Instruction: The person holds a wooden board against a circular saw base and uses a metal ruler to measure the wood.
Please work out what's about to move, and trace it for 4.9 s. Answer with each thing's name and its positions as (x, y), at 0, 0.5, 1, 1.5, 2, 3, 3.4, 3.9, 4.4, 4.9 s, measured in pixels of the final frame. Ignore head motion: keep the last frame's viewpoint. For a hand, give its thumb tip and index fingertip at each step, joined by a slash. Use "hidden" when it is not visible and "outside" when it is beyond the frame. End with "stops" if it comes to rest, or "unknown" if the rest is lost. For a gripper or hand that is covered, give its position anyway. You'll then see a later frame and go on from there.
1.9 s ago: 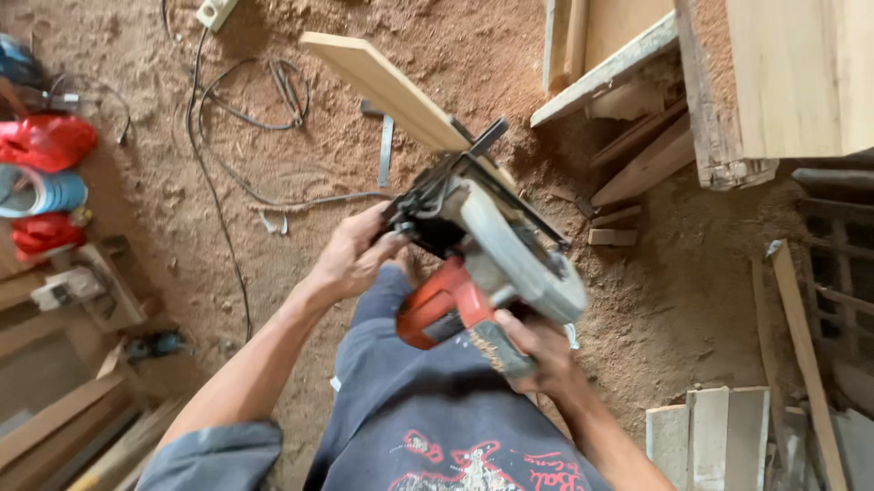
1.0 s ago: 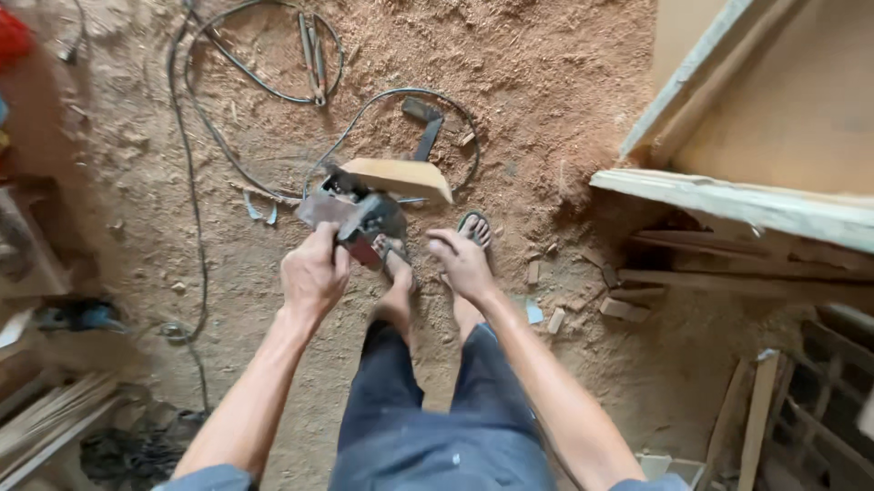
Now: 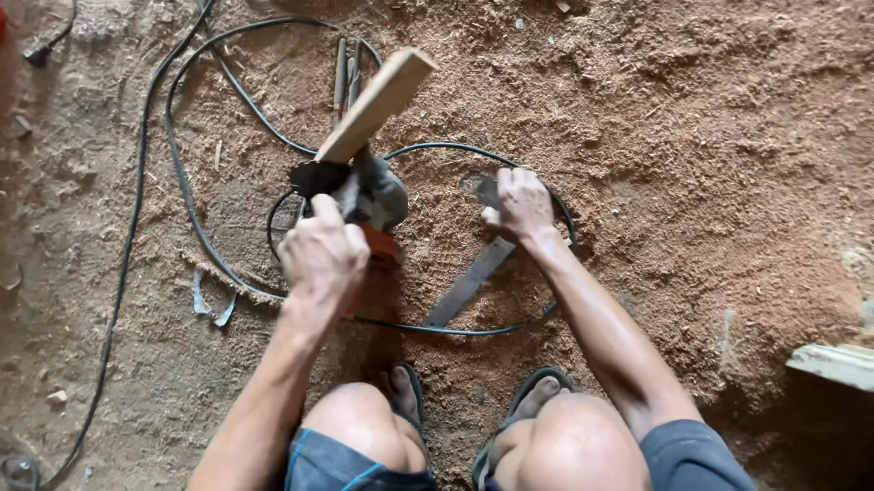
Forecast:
circular saw with orange motor: (358, 211) (349, 236) (371, 230) (393, 216) (447, 232) (447, 257) (444, 260) (461, 258) (444, 251) (439, 250)
wooden board with metal guide bar: (371, 109) (395, 155) (409, 159) (421, 98) (541, 29) (584, 122) (584, 122) hidden hidden hidden
metal try square ruler: (478, 273) (629, 272) (560, 242) (560, 242) (560, 242) (579, 262) (651, 265) (624, 250) (556, 234) (538, 233)
left hand: (342, 238)/(331, 225) (426, 249)/(407, 234) (427, 241)/(439, 247) (447, 228)/(455, 244) (488, 240)/(524, 243) (408, 278)/(389, 278) (410, 271)/(390, 271) (430, 273)/(399, 268) (411, 263)/(400, 274) (394, 247)/(386, 278)
right hand: (489, 216)/(503, 188) (695, 299)/(736, 296) (456, 181)/(443, 133) (473, 108)/(463, 90) (579, 92)/(581, 82) (634, 309)/(652, 298) (655, 357)/(652, 336) (519, 281)/(532, 260) (488, 257)/(494, 251) (482, 254)/(489, 246)

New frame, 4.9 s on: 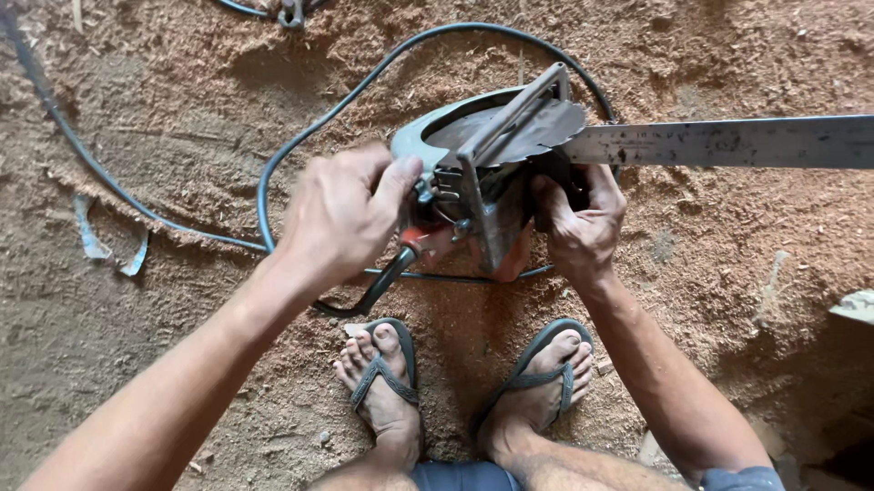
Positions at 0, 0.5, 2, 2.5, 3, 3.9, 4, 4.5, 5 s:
circular saw with orange motor: (485, 170) (485, 171) (527, 147) (527, 107) (530, 118) (512, 116) stops
metal try square ruler: (696, 143) (741, 139) (673, 120) (681, 115) (666, 107) (641, 109) (644, 115) stops
left hand: (412, 164)/(396, 215) (467, 154)/(457, 171) (534, 162)/(497, 159) (526, 147)/(495, 162) (530, 167)/(504, 163) (496, 167)/(487, 180) (493, 165)/(486, 183) stops
right hand: (537, 178)/(549, 167) (543, 180)/(552, 168) (575, 180)/(584, 170) (574, 180)/(589, 181) (575, 169)/(586, 155) (579, 170)/(590, 166) (583, 172)/(593, 178) (579, 178)/(589, 178) (579, 176)/(589, 170)

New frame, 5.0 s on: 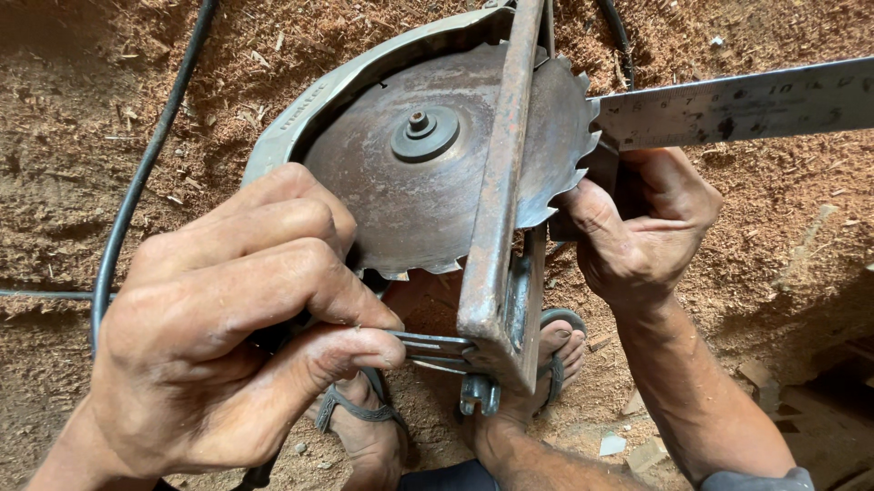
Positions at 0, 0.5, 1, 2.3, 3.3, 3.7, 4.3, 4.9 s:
circular saw with orange motor: (437, 184) (436, 184) (432, 187) (421, 236) (420, 228) (413, 254) (420, 234) (428, 217)
metal try square ruler: (717, 112) (718, 111) (719, 109) (734, 95) (746, 90) (752, 93) stops
left hand: (391, 346)/(385, 345) (397, 343)/(380, 348) (388, 347)/(377, 343) (366, 368)/(380, 330) (255, 327)/(319, 387) (323, 378)/(244, 360) (310, 337)/(221, 384) (312, 341)/(310, 399)
right hand: (577, 183)/(592, 165) (586, 185)/(595, 177) (581, 183)/(596, 178) (577, 175)/(602, 191) (568, 170)/(594, 184) stops

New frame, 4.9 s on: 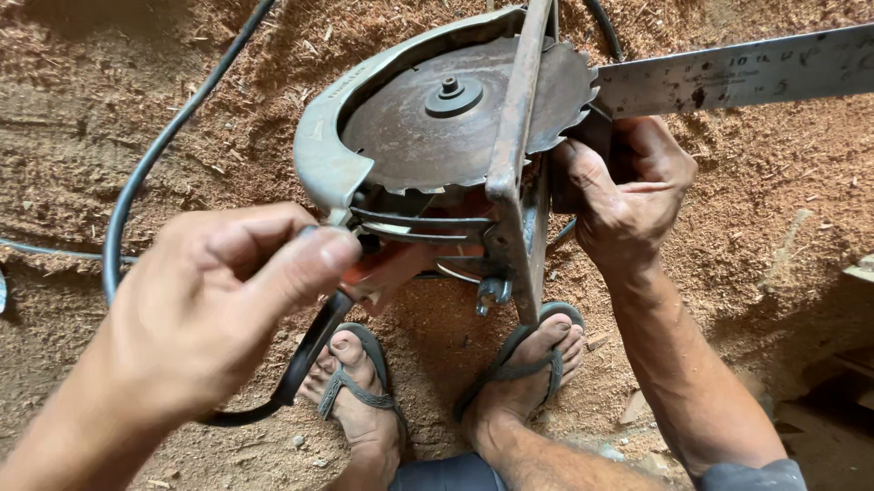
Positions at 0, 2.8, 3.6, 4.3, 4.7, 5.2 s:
circular saw with orange motor: (451, 157) (291, 180) (200, 172) (210, 184) (235, 172) (258, 196)
wooden board with metal guide bar: hidden outside outside (848, 111) (627, 210) (651, 201)
metal try square ruler: (717, 78) (779, 20) stops
left hand: (350, 252)/(339, 314) outside/(68, 182) outside outside outside/(4, 17) outside/(28, 103)
right hand: (572, 150)/(588, 159) outside unknown

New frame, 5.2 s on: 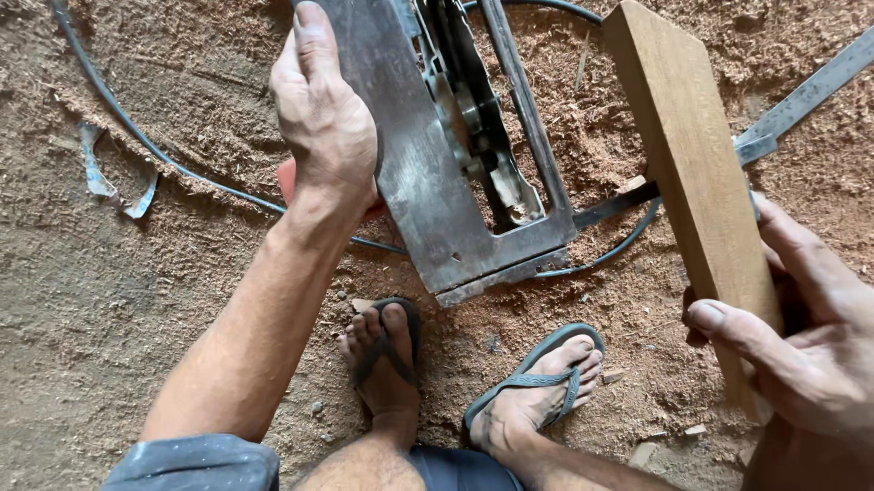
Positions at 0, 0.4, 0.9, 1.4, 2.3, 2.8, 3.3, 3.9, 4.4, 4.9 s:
circular saw with orange motor: (444, 143) (449, 143) (463, 157) (467, 157) (447, 159) (493, 220) (496, 215) (557, 207) (552, 178) (468, 179)
wooden board with metal guide bar: (696, 198) (700, 202) (696, 237) (676, 244) (619, 236) (592, 109) (527, 122) (530, 13) (450, 2) (345, 32)
metal try square ruler: (803, 98) (803, 98) (803, 98) (803, 98) (803, 98) (803, 98) (803, 98) (844, 101) (811, 104) (639, 147)
left hand: (302, 17)/(347, 60) (305, 27)/(352, 72) (343, 37)/(375, 73) (362, 35)/(389, 86) (316, 126)/(327, 113) (398, 307)/(436, 286) (541, 92)/(551, 54) (503, 92)/(478, 69) (450, 55)/(426, 45) (339, 98)/(324, 88)
right hand: (697, 324)/(750, 197) (704, 323)/(748, 203) (735, 249)/(758, 196) (690, 253)/(693, 209) (633, 235)/(616, 180) (616, 122)/(560, 65) (548, 121)/(507, 28) (828, 164)/(822, 166) (767, 117)/(830, 114) (692, 185)/(683, 213)

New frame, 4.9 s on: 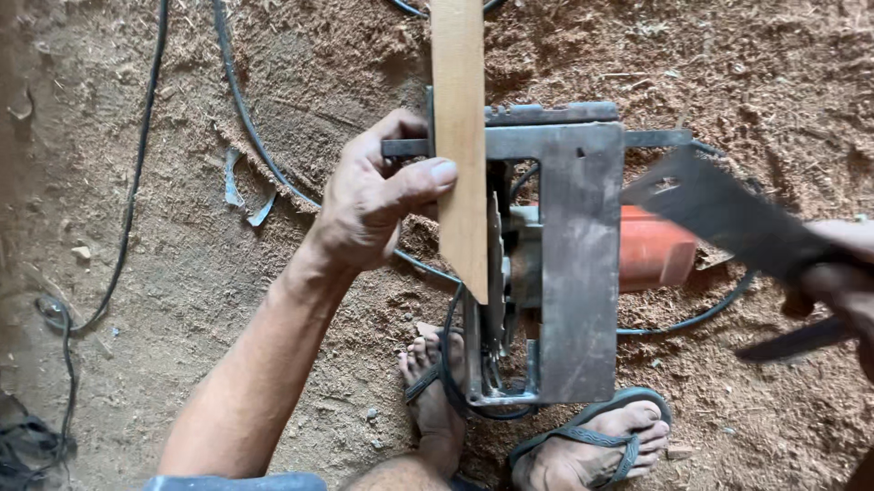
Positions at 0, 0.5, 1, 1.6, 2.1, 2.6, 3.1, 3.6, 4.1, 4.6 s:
circular saw with orange motor: (553, 256) (502, 233) (494, 203) (496, 205) (484, 185) (482, 184) (490, 192) (495, 186) (497, 181) (488, 179)
wooden board with metal guide bar: (460, 123) (435, 131) (429, 101) (438, 101) (430, 88) (442, 91) (450, 93) (458, 89) (459, 86) (452, 86)
metal try square ruler: (744, 225) (592, 252) (592, 235) (596, 245) (593, 241) (612, 269) (610, 272) (618, 281) stops
left hand: (448, 179)/(435, 163) (409, 202)/(412, 167) (403, 166)/(417, 154) (392, 151)/(418, 144) (420, 144)/(431, 137) (431, 145)/(435, 140) (438, 154)/(434, 144) (444, 151)/(437, 141) (445, 145)/(438, 138) (435, 144)/(437, 137)
right hand: (807, 273)/(791, 301) (649, 267)/(602, 219) (666, 225)/(614, 198) (677, 237)/(616, 207) (672, 233)/(609, 195) (697, 271)/(641, 221) (700, 270)/(635, 224) (715, 278)/(647, 229) (707, 280)/(644, 221) (709, 284)/(642, 230)

